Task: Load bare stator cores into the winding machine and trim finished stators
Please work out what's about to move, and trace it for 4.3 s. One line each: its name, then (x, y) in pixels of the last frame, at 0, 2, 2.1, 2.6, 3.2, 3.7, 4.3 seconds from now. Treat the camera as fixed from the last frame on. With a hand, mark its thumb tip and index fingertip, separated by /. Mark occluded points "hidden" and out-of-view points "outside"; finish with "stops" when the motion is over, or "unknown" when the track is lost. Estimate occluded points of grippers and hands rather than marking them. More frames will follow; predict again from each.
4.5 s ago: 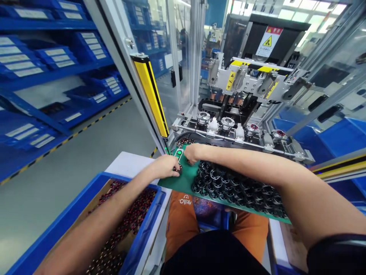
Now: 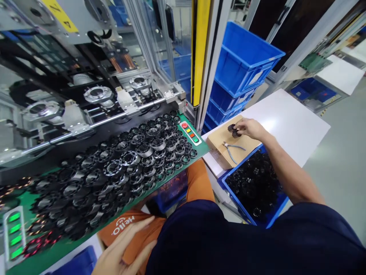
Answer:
bare black and steel stator core: (232, 128) outside outside outside outside outside outside
bare black and steel stator core: (237, 133) (202, 149) (202, 148) (204, 146) (154, 98) (10, 93) (8, 96)
left hand: (154, 237)/(156, 214) outside outside outside outside outside outside
right hand: (236, 133)/(232, 129) (196, 154)/(202, 146) (195, 155)/(206, 145) (199, 153)/(204, 140) (150, 113)/(152, 92) (15, 103)/outside (20, 112)/(4, 95)

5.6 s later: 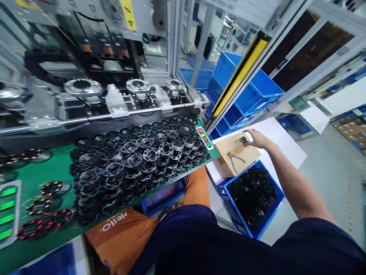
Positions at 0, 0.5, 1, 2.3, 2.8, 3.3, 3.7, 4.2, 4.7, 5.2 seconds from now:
bare black and steel stator core: (244, 139) (246, 141) (236, 165) hidden outside outside outside (0, 267) outside (41, 82)
bare black and steel stator core: (246, 143) (249, 144) (244, 171) (208, 169) (216, 155) (216, 154) (219, 152) (215, 154) (216, 154) (190, 85)
right hand: (245, 142)/(241, 132) (247, 146)/(245, 140) (252, 182)/(238, 166) (209, 178)/(208, 161) (211, 160)/(218, 151) (213, 158)/(217, 150) (217, 155)/(222, 149) (214, 157)/(217, 148) (213, 156)/(217, 149) (190, 88)/(191, 79)

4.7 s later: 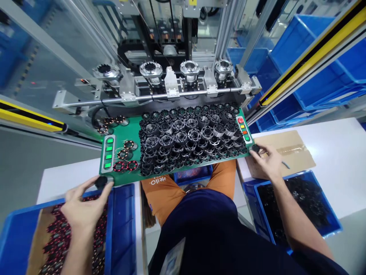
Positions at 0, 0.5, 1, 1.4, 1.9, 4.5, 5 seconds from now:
bare black and steel stator core: (104, 183) (135, 61) (185, 59) (187, 64) (193, 68) (188, 66) (188, 66)
bare black and steel stator core: (255, 149) (245, 65) (224, 62) (222, 62) (222, 71) (221, 67) (221, 67)
left hand: (109, 181)/(99, 173) (148, 74)/(132, 46) (189, 69)/(188, 56) (189, 69)/(189, 57) (192, 86)/(189, 59) unknown
right hand: (252, 151)/(257, 144) (247, 68)/(249, 57) (217, 63)/(224, 57) (216, 55)/(223, 55) (228, 79)/(222, 63) unknown

